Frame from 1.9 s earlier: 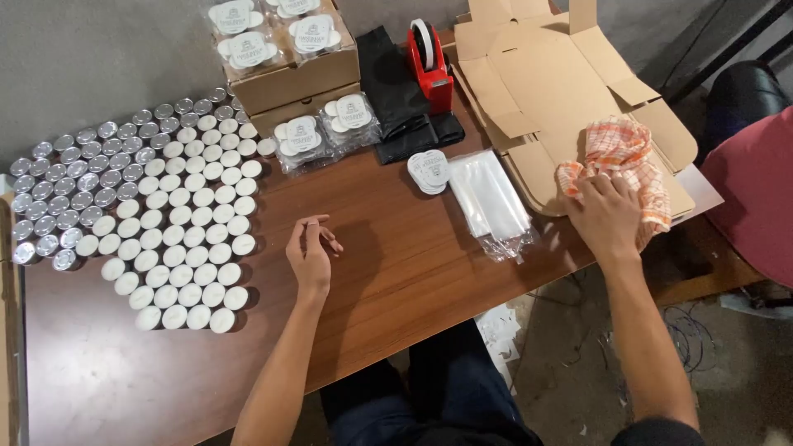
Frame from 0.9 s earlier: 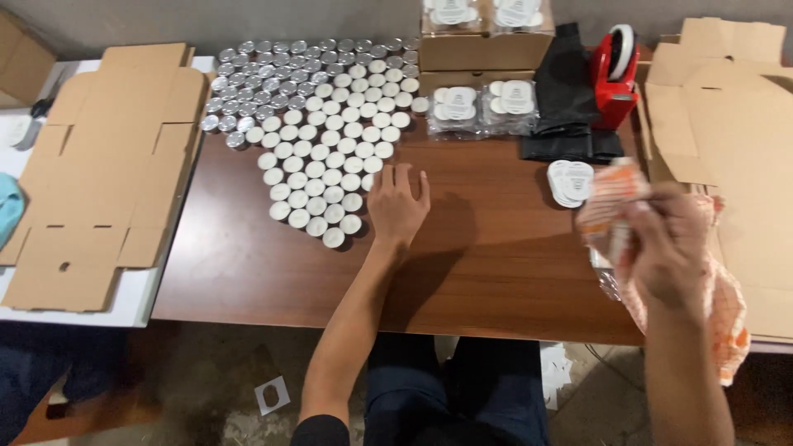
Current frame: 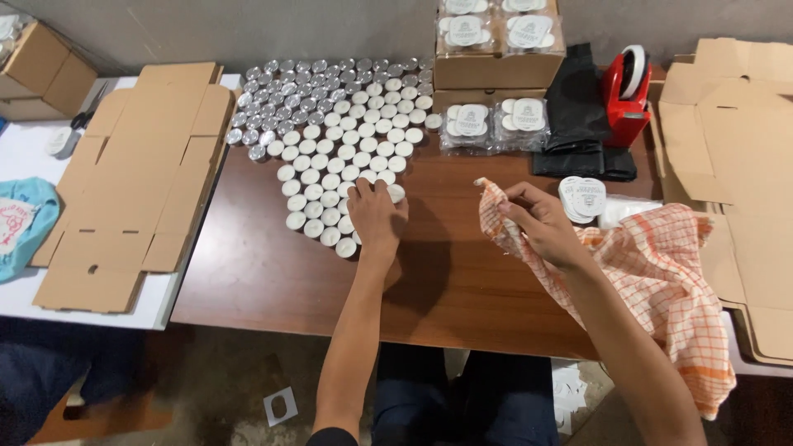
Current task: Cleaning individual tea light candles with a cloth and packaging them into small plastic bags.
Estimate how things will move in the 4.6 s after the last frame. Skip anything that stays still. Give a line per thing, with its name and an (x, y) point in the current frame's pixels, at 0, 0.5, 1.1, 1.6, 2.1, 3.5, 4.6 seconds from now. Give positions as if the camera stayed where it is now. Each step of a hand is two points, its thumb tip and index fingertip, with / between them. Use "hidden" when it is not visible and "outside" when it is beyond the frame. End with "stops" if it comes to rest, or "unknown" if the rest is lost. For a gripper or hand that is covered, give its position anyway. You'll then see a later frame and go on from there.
orange and white checked cloth: (638, 282) (637, 278) (628, 271) stops
white tea light candle: (395, 193) (469, 200) (474, 208) stops
left hand: (400, 202)/(381, 195) (479, 213)/(468, 193) (477, 216)/(470, 200) stops
right hand: (502, 204)/(496, 203) (497, 197)/(482, 188) (487, 214)/(480, 199) (488, 218)/(488, 215) (491, 216)/(485, 201) (489, 219)/(486, 214) (489, 219)/(488, 212)

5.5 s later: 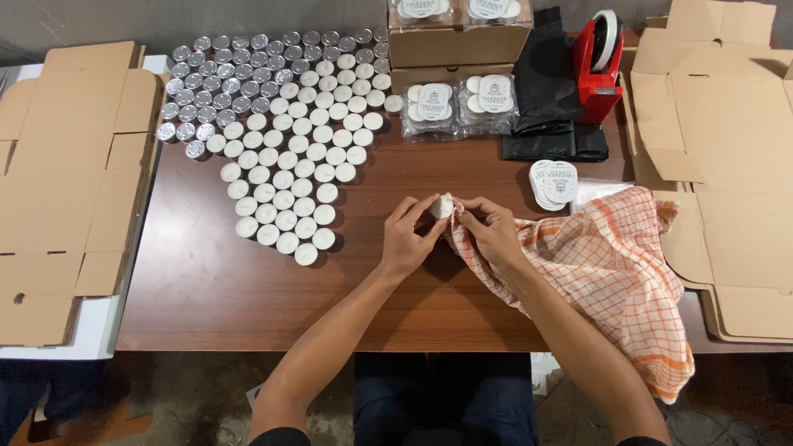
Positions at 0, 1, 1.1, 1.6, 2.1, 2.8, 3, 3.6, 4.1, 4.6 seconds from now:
white tea light candle: (442, 206) (445, 189) stops
white tea light candle: (393, 104) (393, 104) (393, 104) (389, 101) (385, 98) (443, 205) (438, 206) (442, 212) stops
left hand: (445, 218)/(437, 196) (445, 171)/(419, 148) (422, 147)/(399, 128) (398, 112)/(387, 98) (384, 112)/(370, 92) (446, 218)/(438, 196) (444, 217)/(436, 197) (448, 225)/(438, 206) (448, 226)/(442, 201) (441, 224)/(437, 198)
right hand: (456, 213)/(454, 204) (493, 194)/(494, 188) (496, 191)/(498, 189) (497, 189)/(497, 185) (492, 188)/(492, 180) (453, 210)/(447, 189) (457, 213)/(456, 206) (457, 208)/(451, 206) (466, 211)/(458, 202) (454, 219)/(459, 216)

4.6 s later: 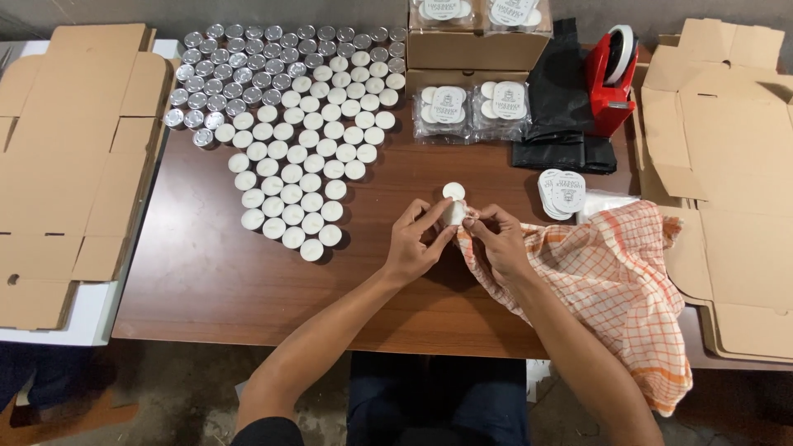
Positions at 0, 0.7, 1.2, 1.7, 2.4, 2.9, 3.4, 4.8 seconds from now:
white tea light candle: (455, 213) (451, 213) (452, 212) (457, 218) (457, 219) (433, 196) (444, 194) (468, 177)
white tea light candle: (367, 154) (367, 154) (367, 154) (367, 154) (367, 154) (367, 154) (367, 154) (388, 156)
left hand: (452, 226)/(449, 200) (453, 224)/(448, 200) (452, 226)/(445, 202) (458, 231)/(454, 206) (459, 231)/(453, 208) (438, 206)/(429, 185) (442, 207)/(435, 187) (394, 164)/(375, 156)
right hand: (464, 221)/(469, 219) (465, 225)/(467, 217) (460, 222)/(459, 202) (471, 221)/(467, 212) (478, 215)/(473, 217) (508, 195)/(509, 196) (511, 194)/(512, 192) (505, 194)/(506, 191)

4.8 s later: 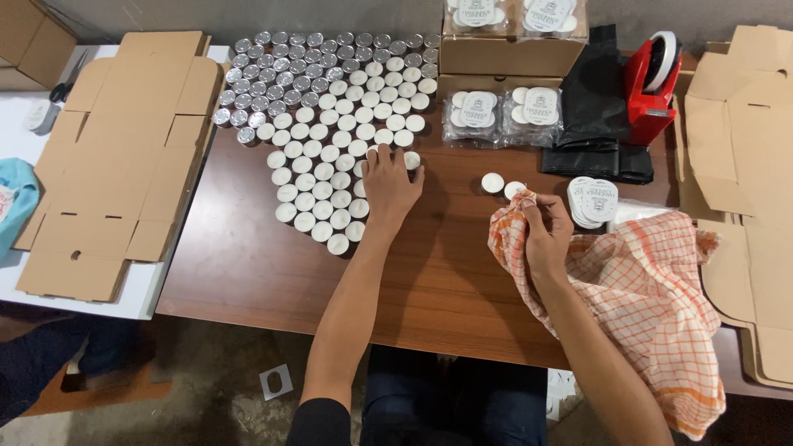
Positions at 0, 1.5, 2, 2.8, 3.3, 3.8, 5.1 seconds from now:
white tea light candle: (411, 160) (483, 211) (490, 219) (484, 211) (480, 209) (478, 210) (483, 213)
left hand: (420, 168)/(401, 160) (483, 225)/(481, 198) (490, 230)/(488, 205) (483, 223)/(478, 198) stops
right hand: (528, 201)/(529, 198) (493, 214)/(492, 212) (505, 228)/(500, 207) (489, 221)/(489, 206) (486, 223)/(489, 216) (490, 221)/(488, 212) (502, 222)/(497, 215)

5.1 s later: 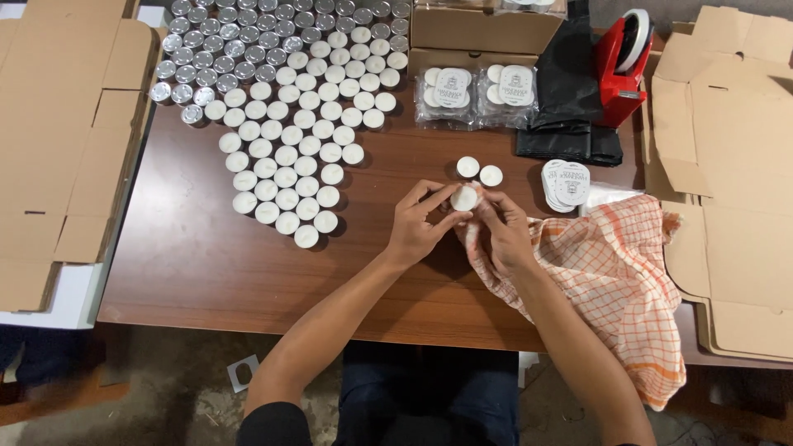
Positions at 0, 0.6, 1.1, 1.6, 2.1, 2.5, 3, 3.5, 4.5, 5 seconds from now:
white tea light candle: (465, 198) (465, 200) (464, 198) (462, 198) (464, 200) (468, 202) (463, 202) (464, 197) (459, 162) (472, 163)
left hand: (466, 210)/(459, 183) (467, 212)/(462, 187) (465, 209)/(461, 184) (466, 209)/(461, 182) (462, 212)/(462, 185) (465, 216)/(464, 190) (462, 215)/(464, 188) (464, 209)/(464, 181) (468, 182)/(453, 149) (367, 152)/(347, 143)
right hand: (482, 206)/(477, 198) (476, 208)/(471, 193) (482, 204)/(477, 195) (471, 208)/(472, 186) (477, 206)/(476, 189) (478, 208)/(474, 187) (477, 208)/(478, 194) (474, 207)/(476, 198) (453, 224)/(452, 215) (452, 223)/(451, 215)

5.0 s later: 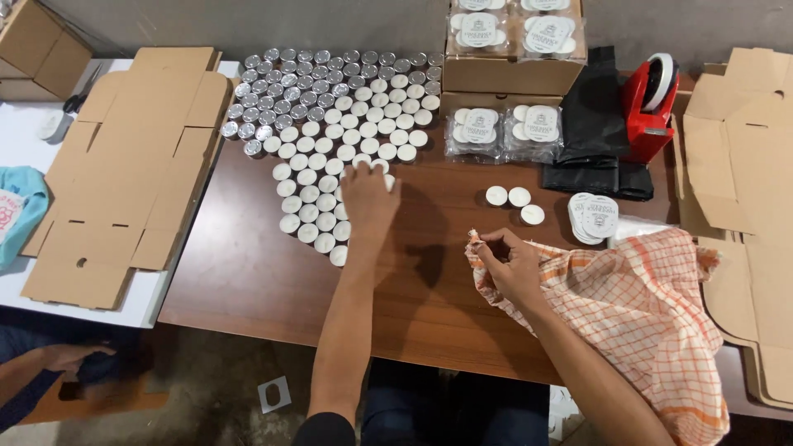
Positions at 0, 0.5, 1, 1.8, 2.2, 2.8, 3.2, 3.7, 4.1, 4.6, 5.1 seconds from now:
white tea light candle: (388, 182) (395, 185) (407, 191) (502, 218) (492, 217) (484, 226) (484, 225) (493, 234) stops
left hand: (399, 182)/(381, 174) (407, 190)/(386, 184) (411, 200)/(394, 189) (504, 230)/(498, 217) (494, 228)/(491, 207) (487, 236)/(482, 217) (485, 236)/(482, 216) (492, 244)/(487, 225) stops
right hand: (474, 249)/(474, 241) (481, 245)/(480, 238) (483, 244)/(485, 237) (520, 219)/(512, 207) (505, 223)/(505, 222) (496, 233)/(493, 220) (494, 234)/(492, 216) (507, 233)/(502, 221) stops

